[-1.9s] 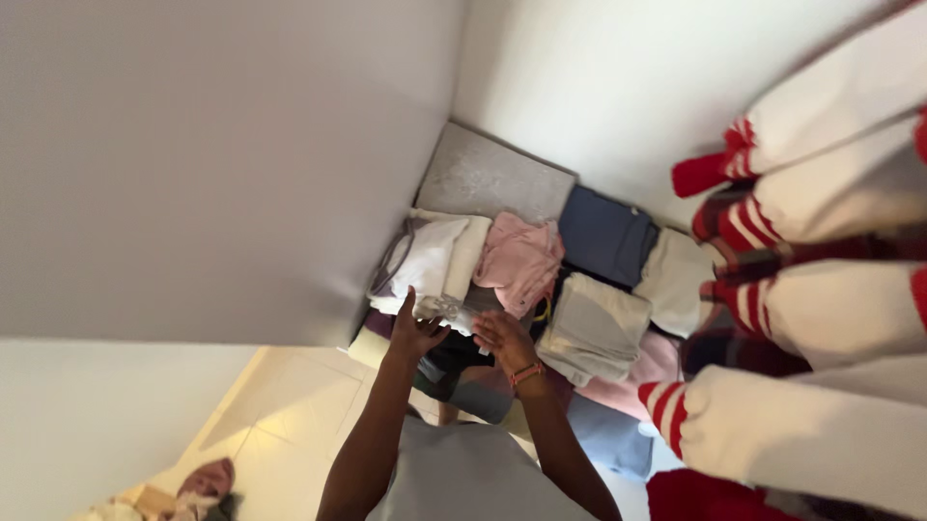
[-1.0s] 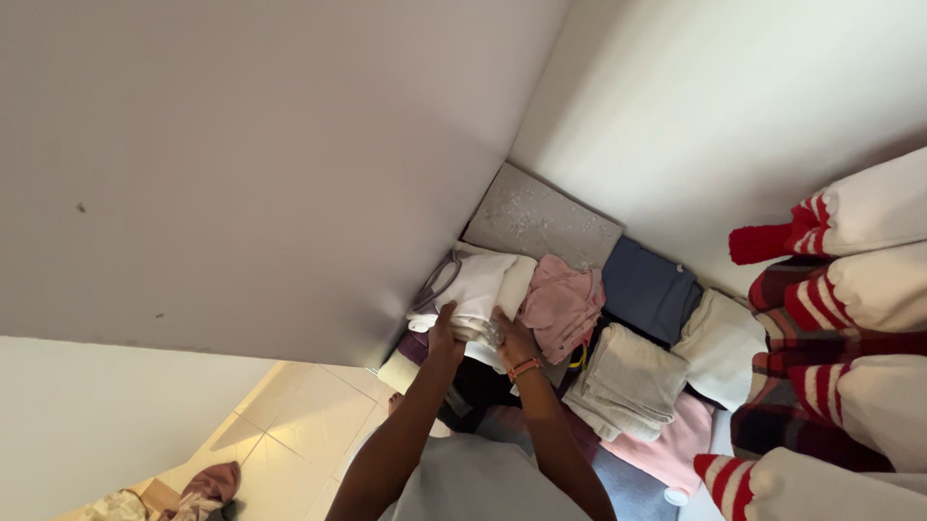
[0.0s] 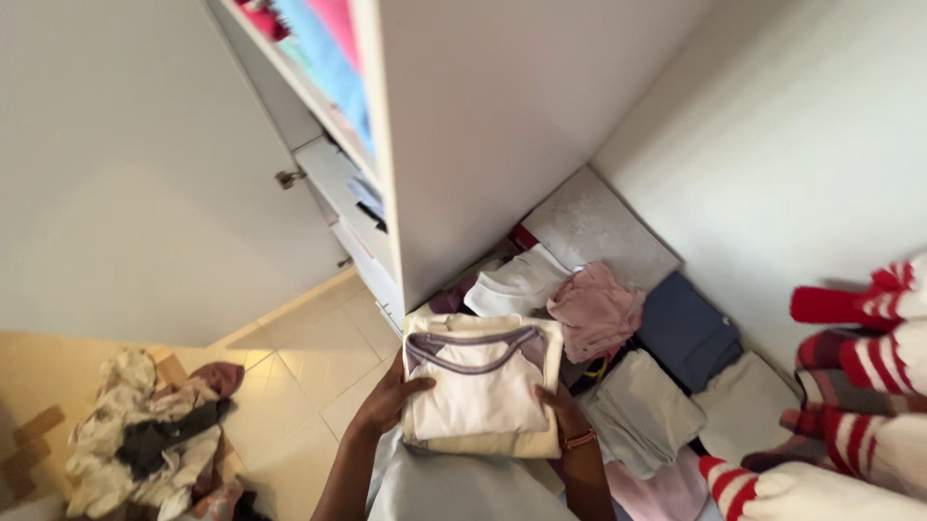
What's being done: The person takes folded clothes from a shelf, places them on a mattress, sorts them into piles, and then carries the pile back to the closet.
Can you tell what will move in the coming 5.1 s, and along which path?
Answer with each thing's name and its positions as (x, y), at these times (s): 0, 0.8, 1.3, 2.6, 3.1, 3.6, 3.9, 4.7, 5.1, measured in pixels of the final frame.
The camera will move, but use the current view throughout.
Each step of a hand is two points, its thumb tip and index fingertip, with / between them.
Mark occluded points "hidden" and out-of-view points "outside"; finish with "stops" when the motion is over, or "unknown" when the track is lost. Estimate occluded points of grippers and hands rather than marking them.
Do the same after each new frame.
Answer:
white shirt with purple trim: (475, 382) (251, 437) outside outside outside outside outside outside outside
cream cable-knit top: (485, 439) (262, 499) outside outside outside outside outside outside outside
left hand: (431, 387)/(418, 340) (194, 461)/(183, 417) outside outside outside outside outside outside outside
right hand: (536, 387)/(524, 372) (307, 424)/(312, 397) (88, 502)/(110, 469) outside outside outside outside outside outside

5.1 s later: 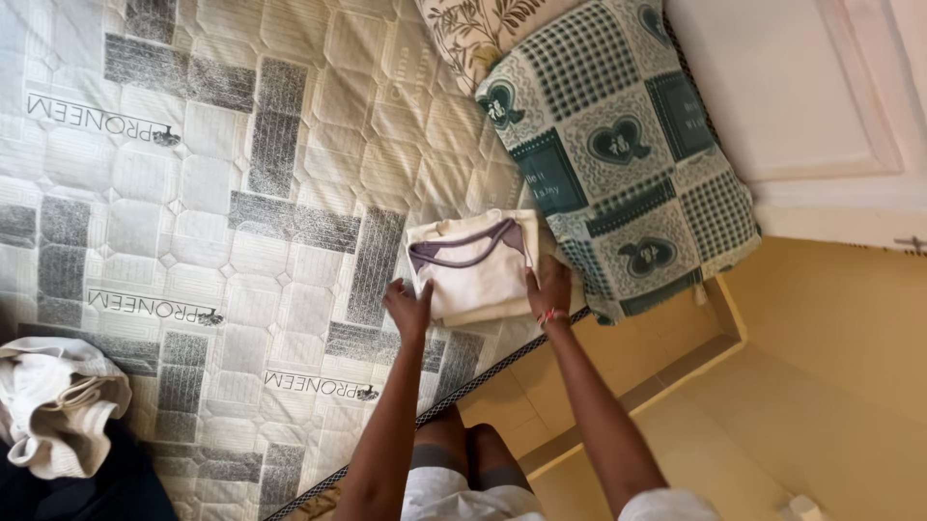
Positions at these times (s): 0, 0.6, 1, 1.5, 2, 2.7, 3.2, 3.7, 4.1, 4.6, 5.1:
white shirt with purple trim: (469, 269) (468, 262) (474, 305) (607, 264) (632, 262) (632, 262) (632, 262) hidden hidden hidden hidden
cream cable-knit top: (479, 307) (447, 303) (447, 303) (447, 303) (447, 303) (447, 303) (447, 303) hidden hidden hidden hidden
left hand: (430, 284)/(398, 282) (440, 290)/(407, 296) (409, 316)/(451, 325) (553, 269)/(541, 239) (548, 299)/(534, 288) (395, 442)/(395, 421) outside outside outside outside outside
right hand: (525, 264)/(550, 250) (497, 266)/(515, 252) (495, 326)/(503, 300) (637, 297)/(660, 257) (664, 312)/(722, 295) (452, 402)/(451, 369) outside outside outside outside outside

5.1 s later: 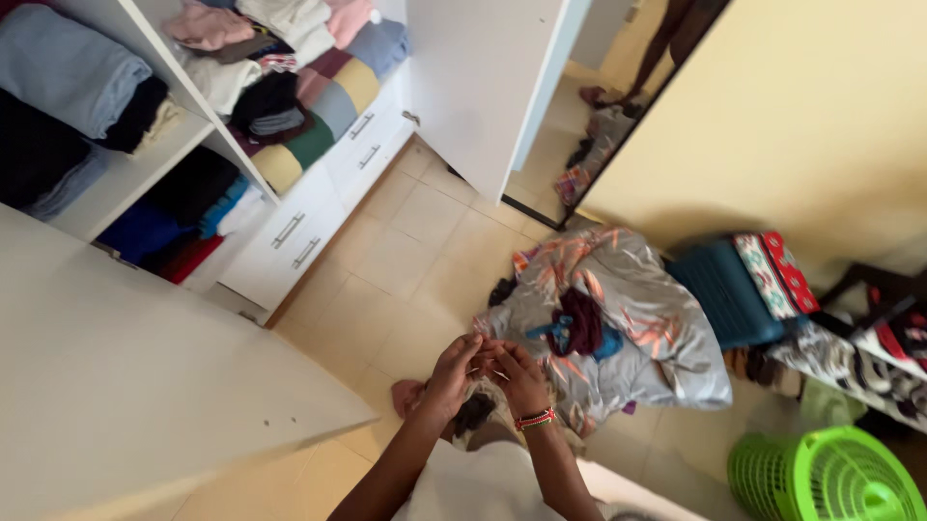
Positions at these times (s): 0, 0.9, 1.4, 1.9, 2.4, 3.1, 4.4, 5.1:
white crew-neck top: (220, 82) (220, 82) (220, 82) (220, 82) (220, 82) (199, 81) (270, 102) (314, 131)
left hand: (474, 335)/(485, 336) (367, 63)/(379, 68) outside outside outside outside outside (251, 21)/(251, 47)
right hand: (501, 350)/(492, 345) (397, 68)/(391, 72) outside outside outside outside outside outside/(222, 9)

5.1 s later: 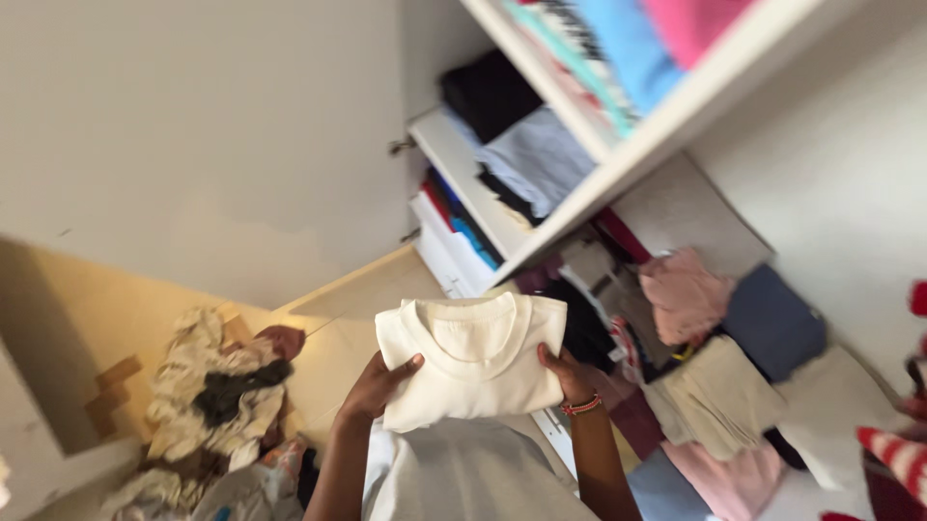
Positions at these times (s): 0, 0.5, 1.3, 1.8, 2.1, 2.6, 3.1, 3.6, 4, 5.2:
white crew-neck top: (471, 359) (246, 431) (25, 457) outside outside outside outside outside outside outside
left hand: (420, 356)/(421, 339) (172, 446)/(201, 431) outside outside outside outside outside outside outside outside
right hand: (541, 348)/(528, 333) (324, 379)/(319, 373) (85, 370)/(95, 379) outside outside outside outside outside outside outside

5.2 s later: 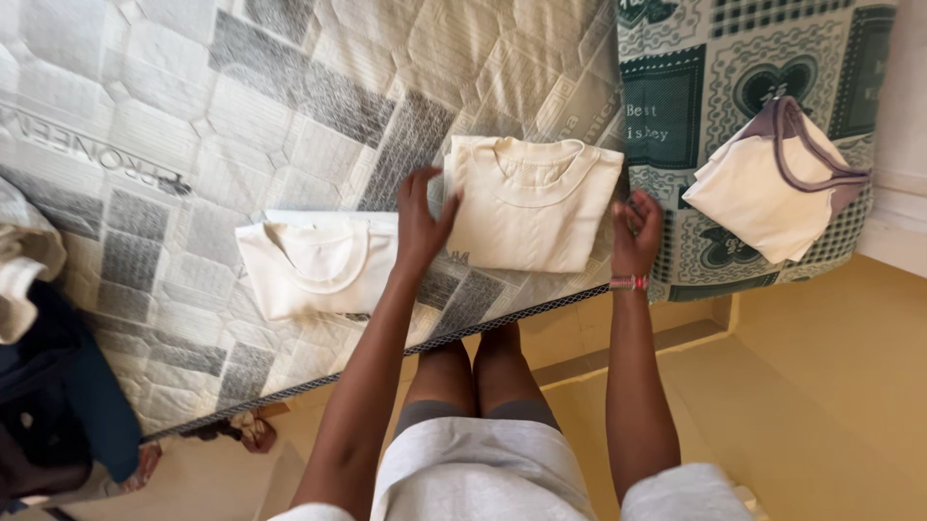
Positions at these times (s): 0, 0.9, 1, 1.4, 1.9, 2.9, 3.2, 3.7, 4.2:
cream cable-knit top: (529, 204) (546, 158) (544, 154) (553, 157) (535, 142) (505, 120) (506, 126) (521, 138) (527, 157)
left hand: (459, 192)/(436, 168) (620, 102)/(634, 39) (608, 163)/(619, 92) (531, 231)/(567, 187) (465, 210)/(462, 190) (566, 204)/(552, 133) (531, 227)/(537, 180) (535, 216)/(533, 195) (529, 240)/(532, 235)
right hand: (618, 208)/(637, 194) (551, 236)/(554, 217) (569, 238)/(569, 219) (611, 182)/(621, 169) (548, 131)/(555, 86) (622, 172)/(628, 157) (611, 176)/(617, 156) (630, 149)/(640, 118) (630, 156)/(616, 142)

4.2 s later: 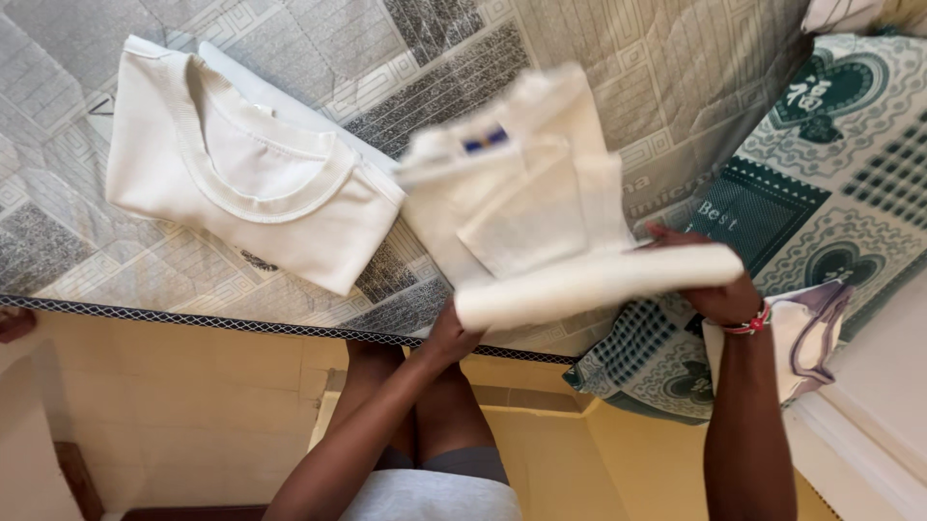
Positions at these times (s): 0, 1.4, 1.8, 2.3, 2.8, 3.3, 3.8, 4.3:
cream cable-knit top: (543, 217) (559, 211) (611, 227) (624, 207) (636, 197) (656, 186) stops
white crew-neck top: (246, 166) (246, 166) (246, 166) (246, 166) (246, 166) (246, 166) (348, 188) (625, 193)
left hand: (501, 306)/(504, 301) (497, 257)/(466, 229) (585, 352)/(566, 284) (534, 203)/(517, 169) (557, 178)/(526, 126) (250, 124)/(181, 94) (237, 149)/(245, 162) (526, 169)/(526, 187)
right hand: (660, 279)/(651, 254) (535, 302)/(578, 244) (605, 319)/(634, 291) (679, 248)/(689, 223) (687, 236)/(698, 234) (456, 271)/(477, 236) (442, 252)/(450, 234) (716, 213)/(700, 214)

